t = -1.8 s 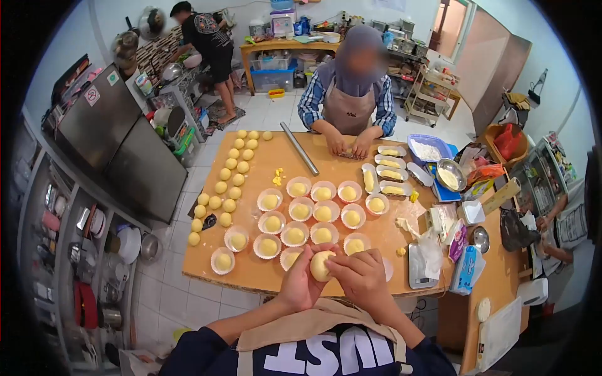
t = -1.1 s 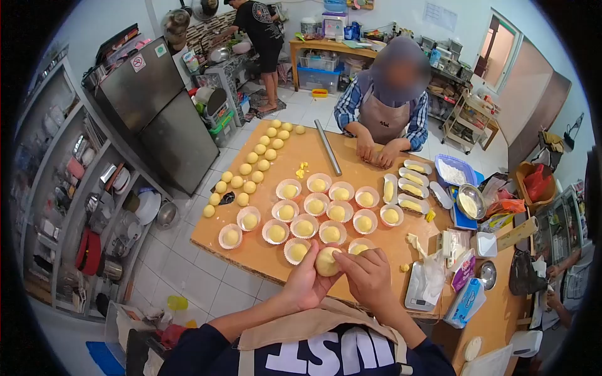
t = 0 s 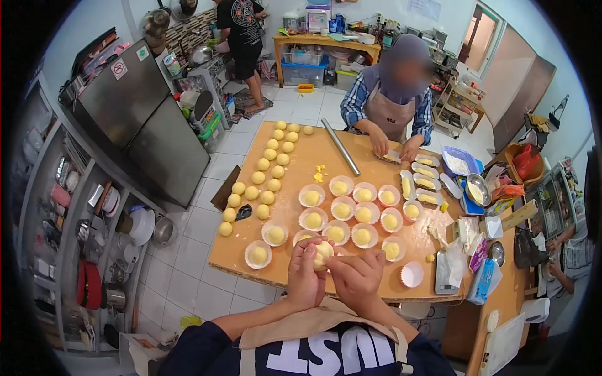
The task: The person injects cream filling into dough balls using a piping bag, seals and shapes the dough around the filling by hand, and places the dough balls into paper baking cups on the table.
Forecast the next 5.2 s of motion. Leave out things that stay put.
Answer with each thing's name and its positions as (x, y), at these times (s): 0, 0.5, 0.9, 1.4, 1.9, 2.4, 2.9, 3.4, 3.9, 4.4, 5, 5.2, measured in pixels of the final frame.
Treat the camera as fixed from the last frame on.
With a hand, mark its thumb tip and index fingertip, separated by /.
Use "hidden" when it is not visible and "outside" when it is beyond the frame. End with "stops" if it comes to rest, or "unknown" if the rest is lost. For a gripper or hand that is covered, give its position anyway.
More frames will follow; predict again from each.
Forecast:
yellow dough ball: (322, 255) (293, 259) (286, 240) (311, 250) (383, 265) (402, 264) (404, 257) (395, 261) (315, 264) (292, 276) (277, 269) (286, 271)
left hand: (310, 246)/(318, 241) (292, 236)/(312, 241) (271, 230)/(291, 226) (301, 234)/(320, 233) (364, 234)/(397, 253) (370, 238)/(407, 240) (388, 236)/(402, 238) (376, 244)/(390, 248) (301, 243)/(317, 248) (298, 250)/(310, 261) (271, 245)/(285, 252) (276, 248)/(291, 254)
right hand: (334, 268)/(330, 262) (302, 265)/(296, 255) (291, 254)/(291, 243) (321, 242)/(322, 219) (399, 272)/(391, 261) (415, 271)/(412, 269) (417, 264)/(415, 252) (406, 270)/(405, 263) (329, 268)/(325, 257) (308, 293)/(298, 277) (293, 284)/(286, 275) (300, 283)/(292, 276)

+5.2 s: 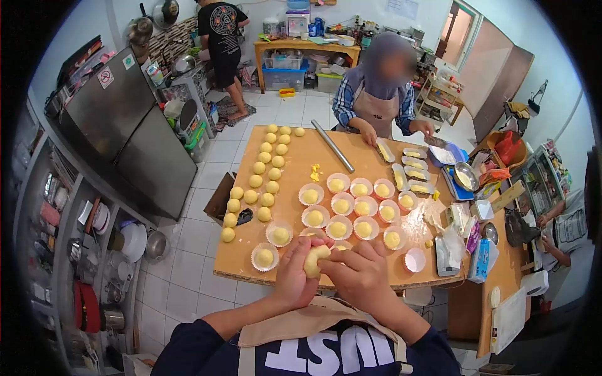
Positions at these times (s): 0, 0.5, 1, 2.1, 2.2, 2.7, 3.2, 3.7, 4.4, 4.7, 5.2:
yellow dough ball: (316, 260) (373, 238) (409, 237) (428, 238) (430, 232) (429, 228) (348, 239) (303, 245) (326, 235) (374, 236) (370, 251)
left hand: (302, 239)/(317, 243) (357, 222)/(371, 224) (398, 220)/(410, 221) (424, 220)/(432, 222) (420, 216)/(430, 217) (416, 208)/(430, 209) (330, 217)/(349, 219) (280, 225)/(298, 230) (315, 213)/(329, 219) (366, 213)/(377, 217) (361, 236)/(373, 238)
right hand: (331, 270)/(325, 263) (384, 247)/(384, 234) (425, 221)/(403, 200) (448, 239)/(443, 234) (450, 233)/(444, 229) (453, 236)/(452, 224) (372, 245)/(365, 240) (321, 256)/(313, 249) (330, 231)/(346, 195) (390, 219)/(387, 193) (428, 240)/(431, 232)

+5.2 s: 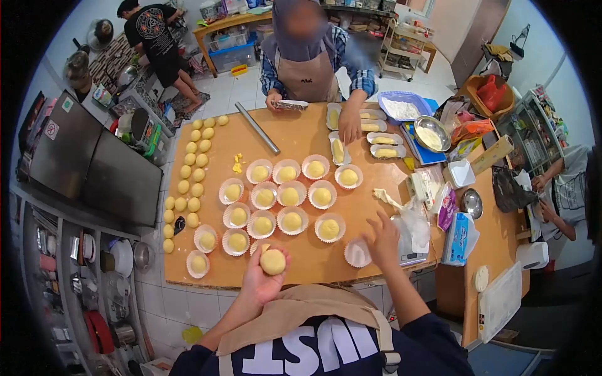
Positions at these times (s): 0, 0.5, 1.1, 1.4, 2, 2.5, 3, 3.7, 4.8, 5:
yellow dough ball: (273, 261) (278, 259) (252, 279) (223, 286) (219, 272) stops
white paper baking cup: (358, 253) (357, 252) (362, 245) (247, 275) (218, 272) stops
left hand: (257, 246)/(270, 247) (264, 244)/(276, 245) (239, 267)/(248, 267) (211, 277)/(217, 276) (217, 282)/(215, 266) (218, 284)/(214, 265) (225, 288)/(215, 274) (217, 282)/(207, 271) (150, 244)/(152, 235) (150, 245)/(155, 236)
right hand: (366, 232)/(372, 221) (357, 260)/(360, 247) (376, 233)/(378, 226) (262, 263)/(267, 261) (252, 278)/(262, 274) (292, 283)/(298, 279) (291, 255)/(295, 249) (294, 260)/(297, 257) (226, 262)/(228, 260) (177, 257)/(180, 248)

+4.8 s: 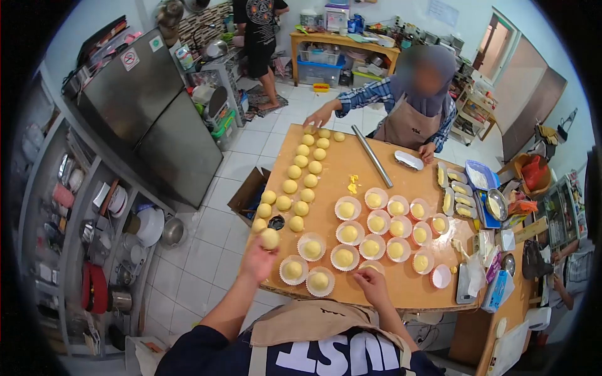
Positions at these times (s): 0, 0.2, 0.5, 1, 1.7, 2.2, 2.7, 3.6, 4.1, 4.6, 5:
yellow dough ball: (269, 239) (308, 247) (350, 265) (415, 270) (417, 295) (403, 292) (352, 290) (388, 301) (424, 286) (435, 289) (432, 265)
left hand: (262, 237)/(264, 227) (302, 243)/(308, 234) (343, 261)/(348, 254) (405, 268)/(408, 258) (410, 288)/(409, 282) (389, 285)/(392, 277) (334, 277)/(346, 277) (379, 287)/(387, 294) (419, 270)/(422, 274) (425, 279)/(428, 281) (420, 259)/(432, 256)
right hand: (354, 275)/(354, 274) (334, 263)/(336, 254) (360, 266)/(359, 257) (432, 273)/(420, 269) (424, 276)/(419, 282) (408, 280)/(404, 282) (372, 283)/(364, 283) (407, 292)/(401, 291) (439, 274)/(432, 276) (446, 274)/(441, 278) (459, 254)/(461, 249)

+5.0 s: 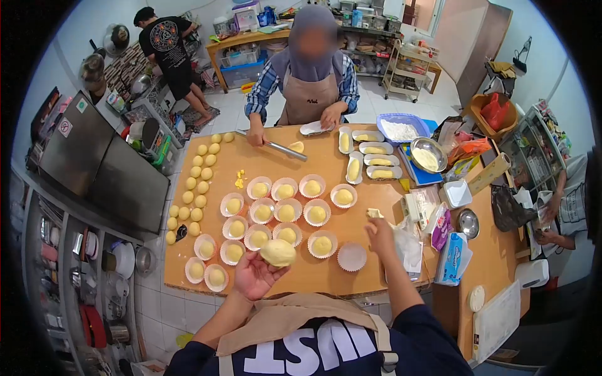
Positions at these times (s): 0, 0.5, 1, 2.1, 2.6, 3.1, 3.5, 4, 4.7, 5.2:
yellow dough ball: (277, 253) (247, 262) (259, 258) (283, 254) (285, 262) (281, 265) (286, 267) (293, 273) (298, 273) (308, 266)
plastic piping bag of cream: (399, 232) (380, 209) (378, 213) (312, 236) (318, 243) (337, 235) (330, 250) (322, 262) stops
left hand: (250, 248)/(272, 243) (230, 264)/(245, 249) (242, 261)/(258, 247) (272, 252)/(292, 239) (273, 260)/(292, 253) (270, 262)/(285, 257) (270, 268)/(294, 258) (276, 269)/(299, 254) (284, 270)/(301, 251) (295, 266)/(307, 247)
right hand: (367, 228)/(370, 221) (382, 212)/(383, 204) (376, 218)/(382, 209) (297, 256)/(291, 228) (308, 253)/(310, 239) (308, 249)/(320, 233) (306, 274)/(308, 253) (301, 284)/(330, 258) (304, 273)/(336, 254) (301, 273)/(332, 255)

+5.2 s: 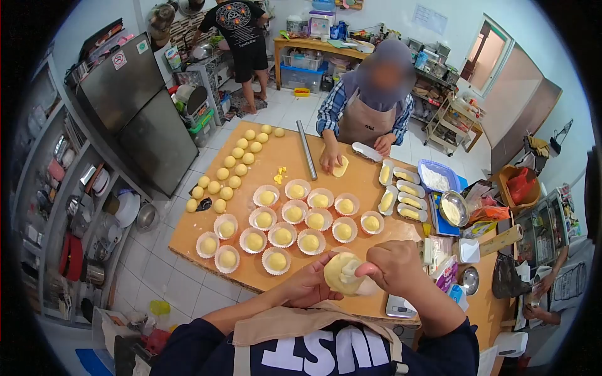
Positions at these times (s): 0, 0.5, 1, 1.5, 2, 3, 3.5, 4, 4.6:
yellow dough ball: (344, 273) (341, 269) (343, 271) (343, 278) (338, 271) (319, 257) (330, 255) (339, 263) (314, 273)
plastic piping bag of cream: (361, 270) (364, 263) (363, 274) (363, 275) (364, 270) (381, 262) (388, 259) stops
left hand: (334, 269)/(346, 255) (333, 266)/(345, 253) (333, 269)/(346, 254) (331, 278)/(345, 258) (321, 263)/(347, 259) (297, 257)/(323, 249) (310, 256)/(331, 244) (318, 256)/(336, 246) (289, 263)/(299, 264)
right hand: (352, 274)/(379, 266) (362, 273)/(373, 259) (361, 286)/(384, 274) (362, 285)/(380, 279) (363, 280)/(378, 271) (396, 242)/(403, 234) (366, 247)/(364, 237) (356, 263)/(353, 260) (337, 271)/(335, 268)

